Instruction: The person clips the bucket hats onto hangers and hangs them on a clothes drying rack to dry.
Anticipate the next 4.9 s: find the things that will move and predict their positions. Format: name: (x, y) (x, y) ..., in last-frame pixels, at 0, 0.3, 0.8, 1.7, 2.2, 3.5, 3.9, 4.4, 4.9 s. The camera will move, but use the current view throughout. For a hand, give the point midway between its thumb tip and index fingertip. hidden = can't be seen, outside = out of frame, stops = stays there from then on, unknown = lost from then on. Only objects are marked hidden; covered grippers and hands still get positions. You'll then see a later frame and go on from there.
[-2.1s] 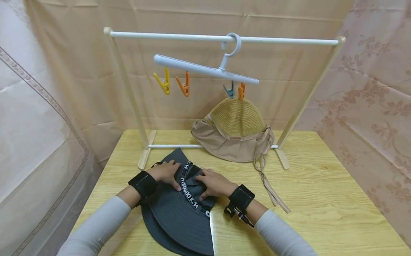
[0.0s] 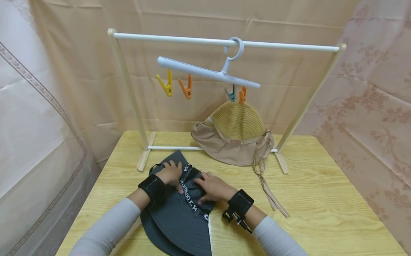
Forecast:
right hand: (196, 192) (196, 192) (196, 192) (196, 192) (196, 191) (211, 183) (215, 189) (213, 188) (213, 185)

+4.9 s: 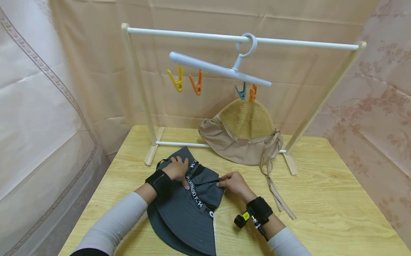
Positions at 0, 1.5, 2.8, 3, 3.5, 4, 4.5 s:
left hand: (189, 173) (188, 173) (207, 169) (210, 171) (211, 175) (208, 172) (209, 167)

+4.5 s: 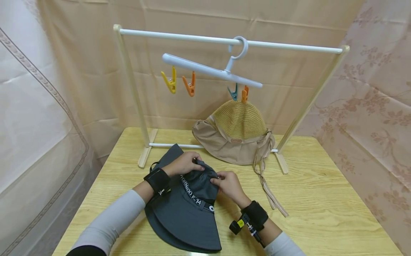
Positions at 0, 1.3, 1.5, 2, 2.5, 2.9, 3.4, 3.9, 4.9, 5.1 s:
dark gray bucket hat: (183, 200) (190, 190) (191, 188) (193, 186) (197, 183) (199, 180) (200, 175) (201, 173) (206, 163) (206, 163)
left hand: (203, 167) (204, 156) (204, 154) (204, 152) (204, 147) (203, 142) (202, 136) (202, 133) (198, 106) (194, 102)
right hand: (212, 179) (211, 168) (211, 166) (212, 163) (211, 158) (210, 152) (210, 148) (212, 145) (215, 134) (215, 134)

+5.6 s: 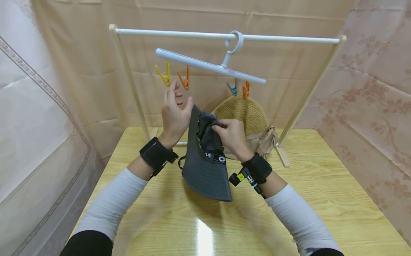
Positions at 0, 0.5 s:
left hand: (185, 88) (182, 80)

